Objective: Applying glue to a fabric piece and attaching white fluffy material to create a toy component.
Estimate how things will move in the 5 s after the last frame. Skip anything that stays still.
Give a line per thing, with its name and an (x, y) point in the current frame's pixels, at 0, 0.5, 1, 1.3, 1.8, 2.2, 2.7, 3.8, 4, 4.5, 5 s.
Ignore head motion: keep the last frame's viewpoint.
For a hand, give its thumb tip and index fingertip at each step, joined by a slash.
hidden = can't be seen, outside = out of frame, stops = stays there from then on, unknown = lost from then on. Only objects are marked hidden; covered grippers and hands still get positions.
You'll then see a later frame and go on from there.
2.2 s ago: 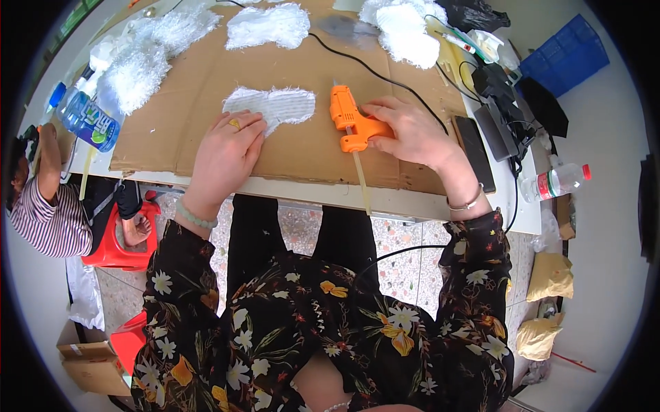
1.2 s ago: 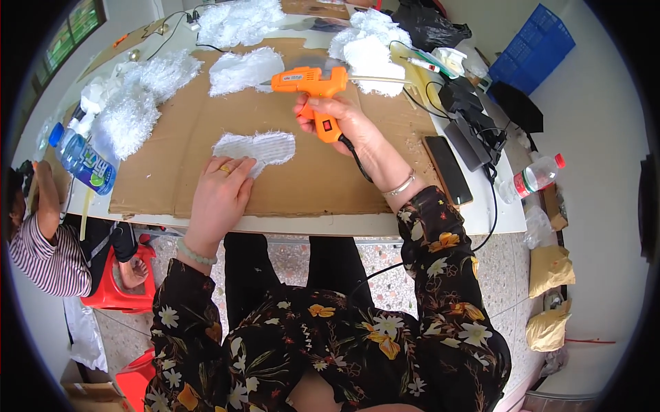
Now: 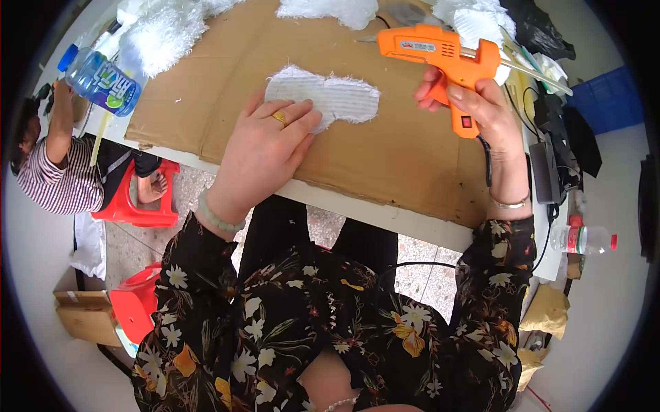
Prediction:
orange hot glue gun: (450, 60) (432, 89) (432, 92) (434, 92) (426, 92) (418, 91) (407, 87) (382, 77) (379, 75) (368, 73) (352, 70)
right hand: (452, 86)/(424, 74) (434, 117)/(419, 106) (433, 119)/(421, 108) (433, 119)/(423, 110) (424, 119)/(417, 108) (418, 120)/(411, 105) (407, 121)/(401, 100) (386, 111)/(383, 94) (384, 108)/(381, 92) (367, 100)/(375, 95) (353, 96)/(363, 90)

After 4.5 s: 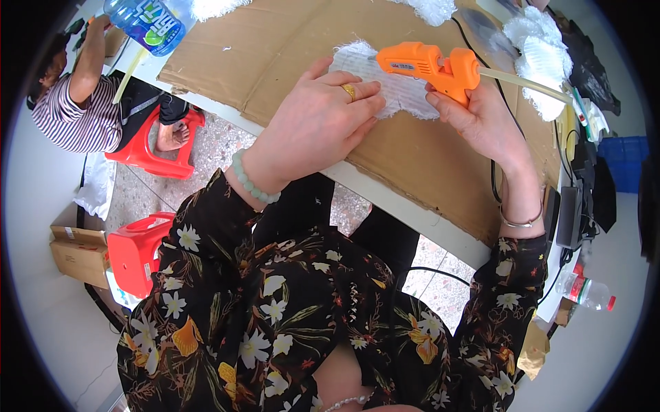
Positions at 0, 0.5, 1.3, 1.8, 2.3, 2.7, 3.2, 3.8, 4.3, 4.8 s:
orange hot glue gun: (435, 68) (421, 60) (440, 61) (430, 53) (418, 55) (412, 57) (412, 61) (418, 58) (423, 58) (477, 30)
right hand: (430, 96)/(436, 92) (417, 88)/(426, 83) (440, 91)/(433, 74) (432, 91)/(430, 80) (417, 85)/(426, 87) (413, 91)/(413, 90) (412, 93)/(408, 90) (418, 90)/(417, 88) (418, 88)/(420, 90) (471, 46)/(448, 45)

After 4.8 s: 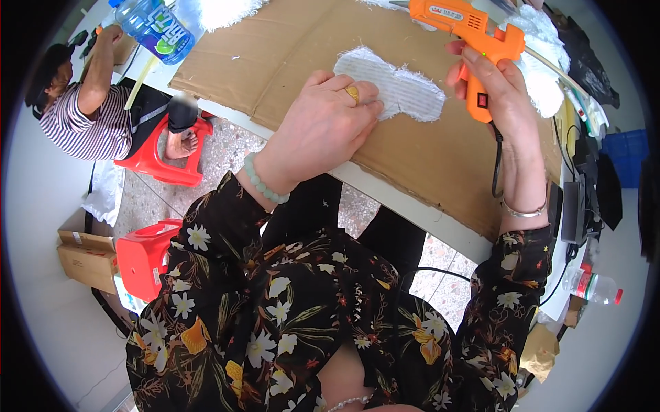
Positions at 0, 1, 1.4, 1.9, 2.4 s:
orange hot glue gun: (472, 36) (477, 75) (477, 81) (472, 80) (468, 80)
white ribbed fabric piece: (387, 87) (387, 87) (392, 91) (399, 96) (401, 99)
left hand: (369, 120)/(378, 108) (375, 42)/(371, 37) (370, 56)/(367, 55) (375, 78)/(377, 69) (378, 77)/(386, 74)
right hand: (467, 51)/(448, 52) (471, 76)/(453, 68) (469, 81)/(451, 76) (462, 82)/(444, 78) (459, 79)/(439, 78)

